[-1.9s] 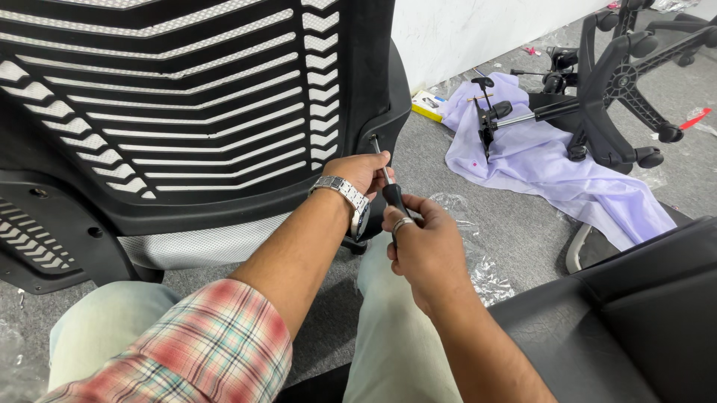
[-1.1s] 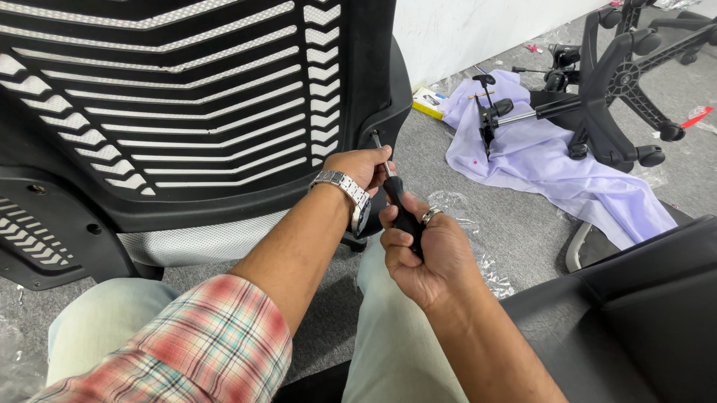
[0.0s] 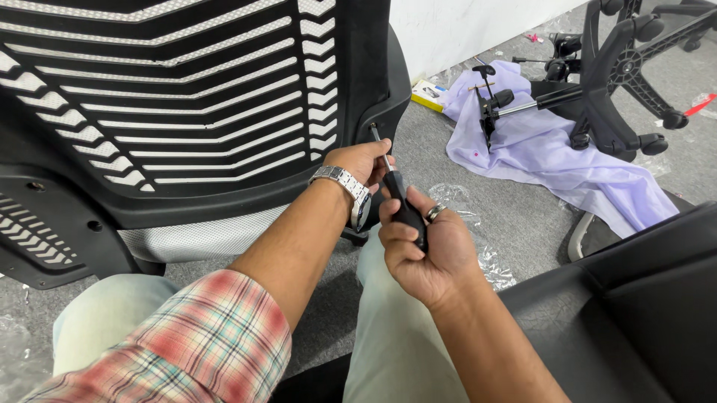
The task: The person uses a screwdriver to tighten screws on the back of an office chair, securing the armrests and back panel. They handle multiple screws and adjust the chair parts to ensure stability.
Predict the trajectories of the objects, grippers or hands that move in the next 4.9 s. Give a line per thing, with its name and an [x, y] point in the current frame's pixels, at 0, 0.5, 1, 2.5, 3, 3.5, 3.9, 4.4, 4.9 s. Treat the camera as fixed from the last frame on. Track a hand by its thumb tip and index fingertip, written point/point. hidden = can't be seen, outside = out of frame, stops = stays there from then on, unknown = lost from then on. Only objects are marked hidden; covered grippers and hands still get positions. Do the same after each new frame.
black-handled flathead screwdriver: [395, 186] [416, 201] [422, 215] [519, 358] [523, 360] [524, 360] [513, 352] [512, 364] [511, 362]
brass screw: [373, 125] [367, 104] stops
brass screw: hidden hidden hidden outside outside outside outside outside [602, 396]
brass screw: hidden hidden hidden [582, 386] [582, 382] [609, 386] [606, 379] [570, 369] [570, 369]
left hand: [390, 141]/[391, 159] [420, 174]/[422, 185] [419, 180]/[423, 186] [562, 349]/[555, 360] [567, 360]/[560, 370] [567, 361]/[562, 371] [543, 336]/[542, 346] [541, 351]/[538, 359] [543, 353]/[540, 363]
right hand: [414, 191]/[392, 191] [451, 199]/[419, 204] [517, 217]/[447, 221] [593, 388]/[602, 386] [577, 397]/[589, 401] [614, 388]/[592, 398] [597, 381]/[593, 392] [571, 385]/[597, 384] [562, 394]/[572, 388]

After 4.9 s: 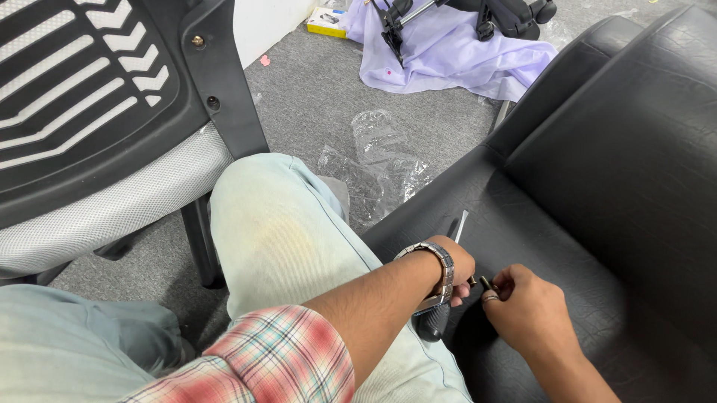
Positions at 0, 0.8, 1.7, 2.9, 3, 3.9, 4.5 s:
black-handled flathead screwdriver: [444, 282] [445, 276] [411, 222] [212, 186] [202, 191] [206, 204] [213, 203]
brass screw: [472, 280] [483, 264] [425, 183] [222, 106] [224, 102] [223, 96] hidden
brass screw: [485, 284] hidden hidden [180, 163] [171, 170] [169, 184] [174, 183]
left hand: [469, 265]/[469, 275] [484, 245]/[473, 268] [431, 168]/[432, 192] [209, 128]/[229, 148] [199, 139]/[220, 154] [208, 153]/[226, 166] [217, 153]/[233, 166]
right hand: [490, 296]/[500, 288] [497, 277]/[505, 293] [439, 180]/[436, 181] [237, 110]/[242, 105] [239, 108]/[243, 102] [233, 98]/[243, 101] [232, 90]/[241, 110]

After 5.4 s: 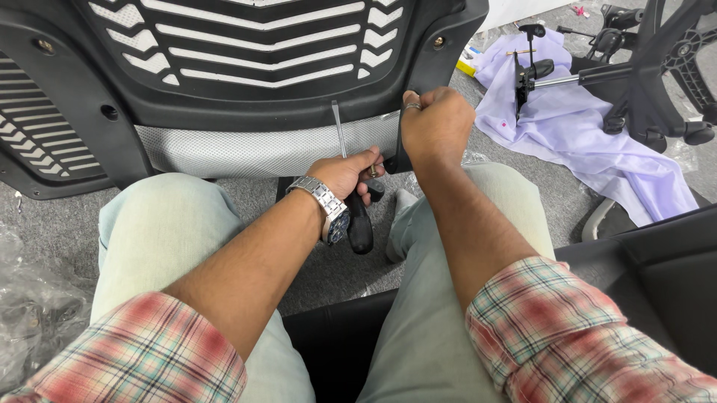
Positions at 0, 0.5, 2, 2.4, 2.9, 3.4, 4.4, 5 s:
right hand: [409, 97]/[421, 113] [413, 83]/[415, 108] [403, 86]/[398, 110] [411, 89]/[406, 90] [413, 89]/[416, 115] [421, 96]/[414, 99] [418, 95]/[410, 104] [409, 91]/[415, 119]

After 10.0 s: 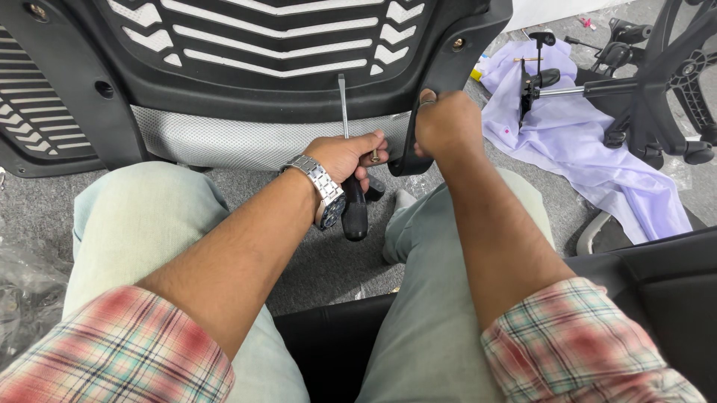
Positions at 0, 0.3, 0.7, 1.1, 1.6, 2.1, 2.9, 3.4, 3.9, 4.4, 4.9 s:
right hand: [424, 89]/[422, 122] [432, 95]/[422, 99] [427, 90]/[421, 112] [430, 89]/[419, 115] [417, 104]/[435, 106] [426, 92]/[422, 118] [426, 88]/[420, 126] [418, 90]/[419, 125] [419, 97]/[433, 117] [424, 86]/[427, 123] [434, 90]/[424, 98]

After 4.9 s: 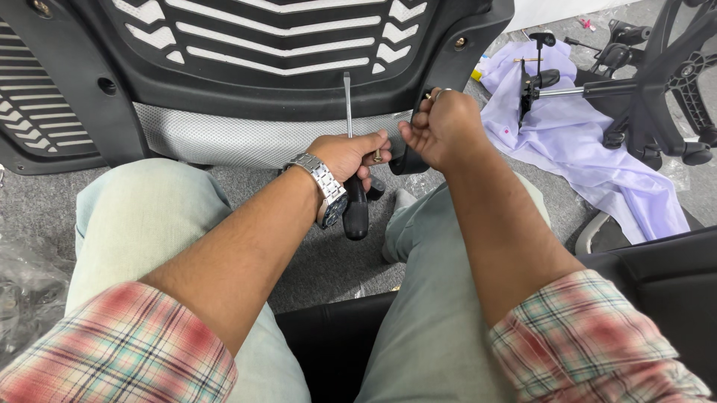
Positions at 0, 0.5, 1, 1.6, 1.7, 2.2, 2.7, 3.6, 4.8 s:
left hand: [386, 133]/[386, 150] [387, 134]/[386, 152] [387, 136]/[387, 152] [386, 136]/[387, 150] [388, 136]/[389, 150] [388, 136]/[389, 151] [387, 137]/[388, 152] [388, 137]/[388, 151] [386, 120]/[393, 137]
right hand: [436, 89]/[425, 97] [432, 91]/[426, 114] [425, 93]/[423, 123] [423, 91]/[422, 118] [430, 93]/[425, 118] [427, 90]/[426, 119] [426, 91]/[423, 117] [437, 84]/[421, 116] [415, 123]/[390, 159]

